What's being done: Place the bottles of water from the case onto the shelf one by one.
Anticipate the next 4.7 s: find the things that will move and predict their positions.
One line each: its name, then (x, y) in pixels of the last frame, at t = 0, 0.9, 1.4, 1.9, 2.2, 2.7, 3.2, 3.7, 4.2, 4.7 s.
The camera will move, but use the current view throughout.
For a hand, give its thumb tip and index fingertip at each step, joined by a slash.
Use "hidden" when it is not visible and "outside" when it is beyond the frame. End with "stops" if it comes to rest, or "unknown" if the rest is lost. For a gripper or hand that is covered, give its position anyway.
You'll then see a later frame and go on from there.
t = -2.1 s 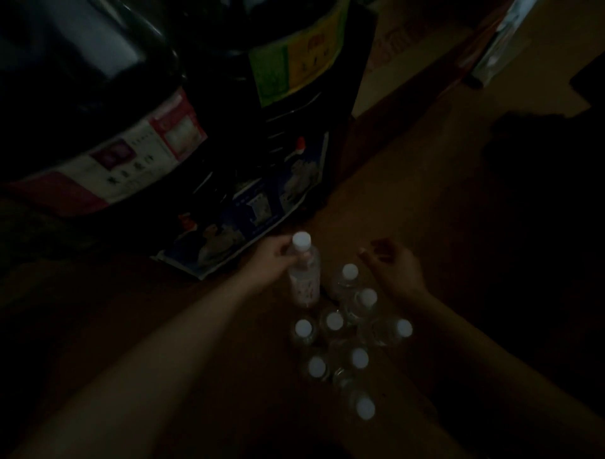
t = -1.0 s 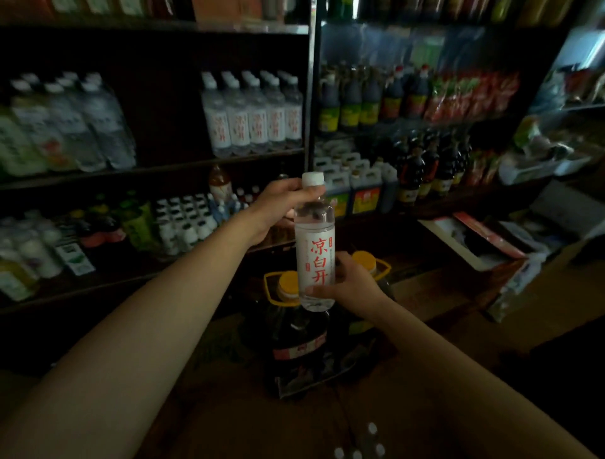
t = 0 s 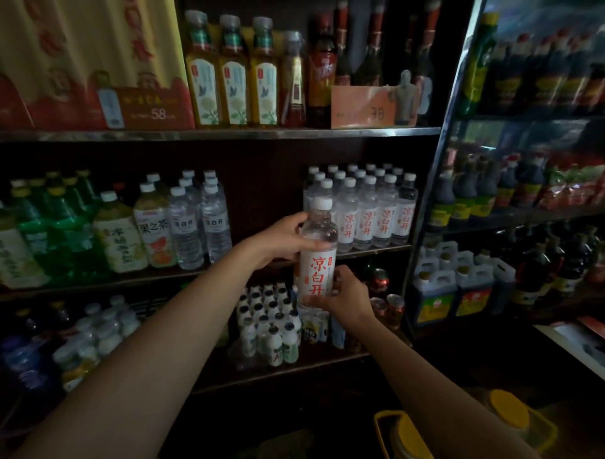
water bottle with red-lettered white label: (318, 258) (293, 221) (293, 207) (294, 203) stops
left hand: (332, 242)/(327, 219) (299, 212)/(294, 193) (298, 201)/(293, 184) (303, 197)/(294, 182) (299, 198)/(278, 185) (285, 234)/(276, 230) (379, 327)/(368, 316) outside outside outside
right hand: (304, 298)/(325, 276) (290, 240)/(301, 234) (297, 227)/(303, 221) (298, 222)/(305, 218) (280, 233)/(295, 223) (305, 251)/(315, 258) (433, 335)/(441, 342) outside outside outside

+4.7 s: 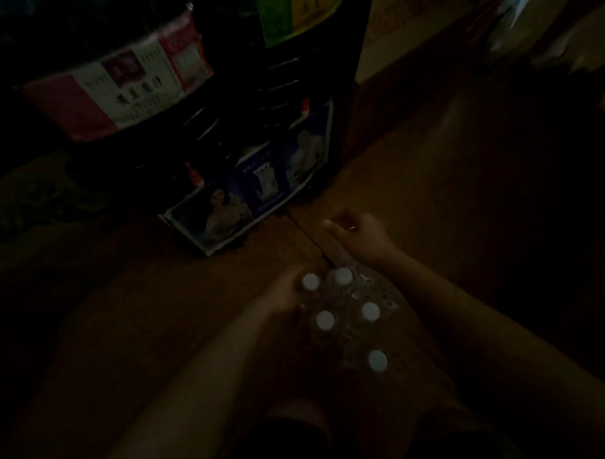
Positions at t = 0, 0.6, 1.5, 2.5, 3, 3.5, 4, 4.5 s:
water bottle with black-lettered narrow label: (309, 294) (281, 247) hidden hidden hidden hidden hidden hidden
left hand: (312, 290)/(311, 268) (288, 222)/(282, 197) unknown
right hand: (324, 219)/(330, 225) (305, 165)/(307, 182) unknown

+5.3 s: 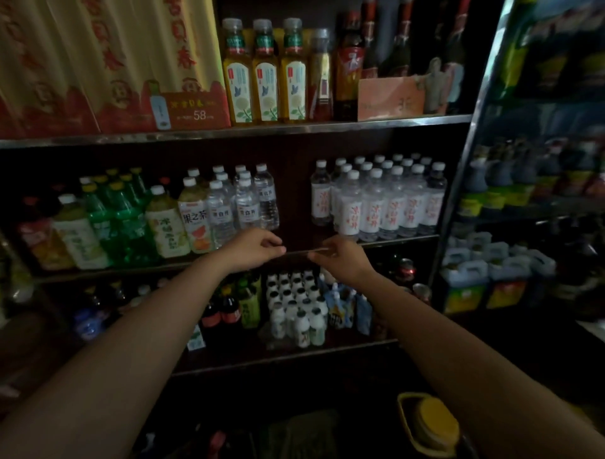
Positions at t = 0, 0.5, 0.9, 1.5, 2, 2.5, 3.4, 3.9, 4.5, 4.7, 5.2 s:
water bottle with red-lettered white label: hidden hidden outside outside outside outside outside (496, 376) (343, 239) (328, 224) (322, 218)
left hand: (287, 247)/(284, 242) (397, 363)/(389, 351) outside outside outside outside outside (499, 298)/(483, 286) (355, 234)/(342, 203) (339, 218)/(327, 192) (322, 210)/(317, 189)
right hand: (307, 252)/(321, 247) (433, 374)/(445, 377) outside outside outside outside outside (461, 434)/(484, 380) (325, 276)/(343, 257) (315, 254)/(331, 239) (313, 238)/(328, 224)

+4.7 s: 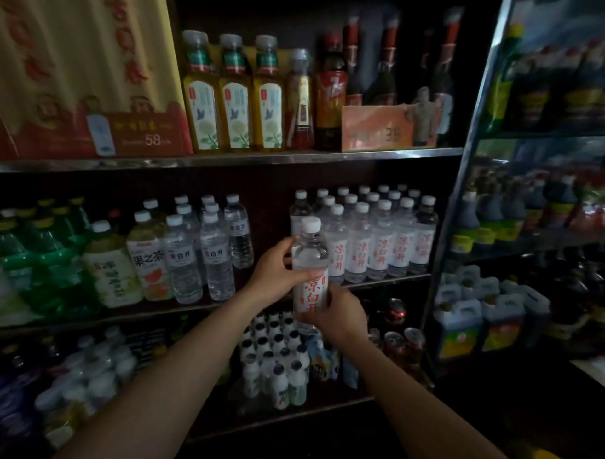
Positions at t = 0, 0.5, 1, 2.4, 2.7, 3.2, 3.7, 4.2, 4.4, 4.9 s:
water bottle with red-lettered white label: (310, 274) (304, 261) (305, 244) (299, 227) stops
left hand: (324, 271)/(309, 236) (304, 252)/(297, 227) (306, 233)/(303, 216) (318, 360)/(317, 354) outside/(402, 452) outside outside outside outside outside
right hand: (295, 314)/(314, 291) (293, 283)/(310, 267) (301, 261)/(314, 248) (382, 379)/(407, 365) outside outside outside outside outside outside

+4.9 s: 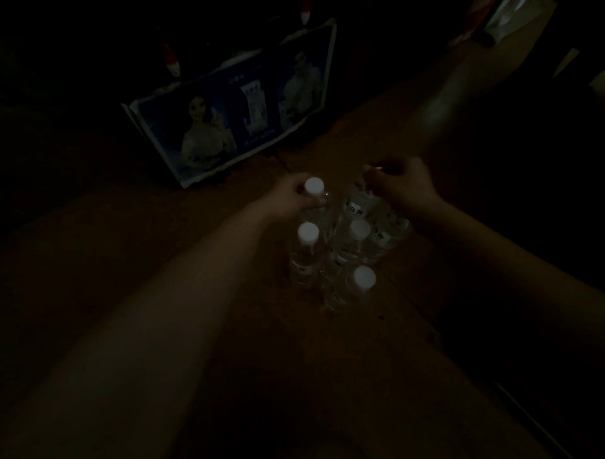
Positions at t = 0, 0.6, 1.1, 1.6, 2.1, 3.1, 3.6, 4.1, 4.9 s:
water bottle with red-lettered white label: (316, 210) outside hidden hidden hidden hidden hidden hidden hidden
right hand: (366, 165)/(365, 166) outside unknown

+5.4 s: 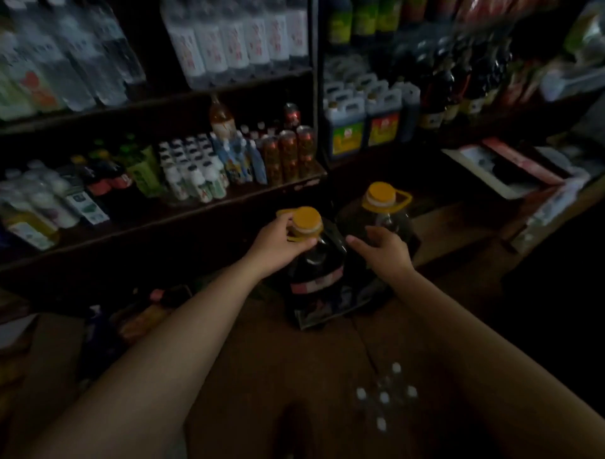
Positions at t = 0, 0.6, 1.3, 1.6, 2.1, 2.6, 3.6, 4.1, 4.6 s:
water bottle with black-lettered narrow label: (390, 378) (390, 378) (390, 378) (393, 380) (379, 351) (379, 277) (125, 84) (79, 38) (75, 5)
left hand: (318, 236)/(296, 212) (382, 337)/(371, 312) (398, 377)/(400, 366) (404, 380)/(405, 373) (392, 336)/(388, 326) (400, 232)/(378, 232) (178, 51)/(172, 66) (108, 17)/(102, 29) (97, 1)/outside
right hand: (348, 236)/(367, 224) (404, 350)/(416, 343) (409, 364)/(413, 365) (409, 367)/(410, 367) (411, 353)/(412, 340) (373, 302)/(384, 267) (186, 162)/(204, 138) (137, 109)/(147, 95) (120, 75)/(128, 66)

